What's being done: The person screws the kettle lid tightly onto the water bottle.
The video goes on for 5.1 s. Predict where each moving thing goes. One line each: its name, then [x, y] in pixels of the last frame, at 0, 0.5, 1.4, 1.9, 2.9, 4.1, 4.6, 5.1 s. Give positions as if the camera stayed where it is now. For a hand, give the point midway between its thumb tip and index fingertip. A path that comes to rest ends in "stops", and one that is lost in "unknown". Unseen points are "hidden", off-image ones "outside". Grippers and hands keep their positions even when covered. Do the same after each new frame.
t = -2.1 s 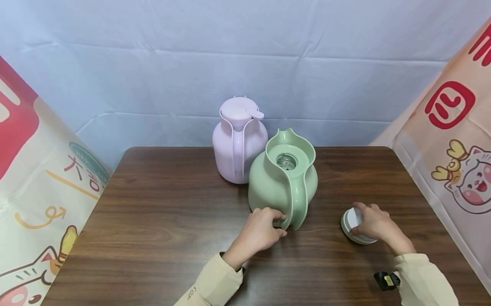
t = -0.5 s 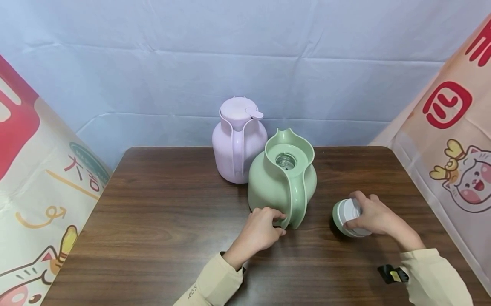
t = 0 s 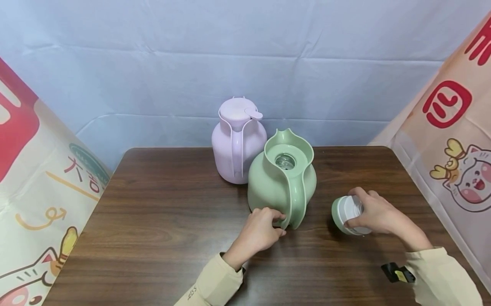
green and white kettle lid: [351, 215] [350, 212] [351, 204] [350, 194] [350, 178] [347, 164] [342, 154] [335, 147]
right hand: [351, 210] [352, 209] [353, 200] [355, 191] [355, 176] [354, 161] [349, 151] [341, 143]

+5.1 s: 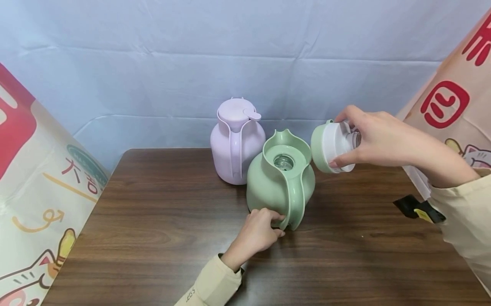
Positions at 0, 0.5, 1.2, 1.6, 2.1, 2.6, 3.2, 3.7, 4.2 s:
green and white kettle lid: [333, 148] [321, 142] [307, 140] [302, 136] [297, 138] [294, 142] [291, 145] stops
right hand: [339, 144] [328, 139] [312, 136] [310, 133] [302, 131] [302, 140] [301, 144] [301, 146] [298, 143]

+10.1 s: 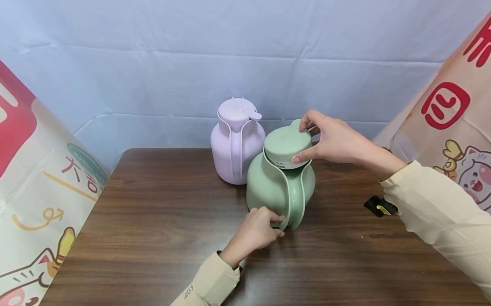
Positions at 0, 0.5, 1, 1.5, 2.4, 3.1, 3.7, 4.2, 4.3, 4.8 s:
right hand: [303, 146] [303, 149] [300, 145] [293, 145] [289, 147] [292, 148] [293, 149] [296, 148] [297, 148] [305, 143]

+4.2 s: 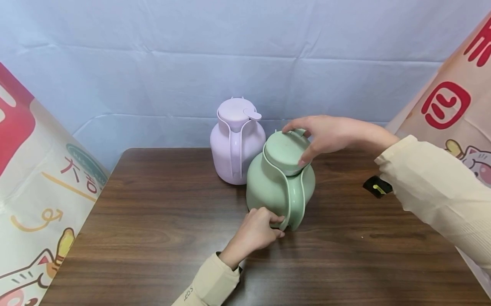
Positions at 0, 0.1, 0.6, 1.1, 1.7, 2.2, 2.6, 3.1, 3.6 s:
right hand: [296, 149] [297, 149] [305, 143] [309, 144] [313, 138] [320, 141] [314, 141] [306, 146] [308, 144]

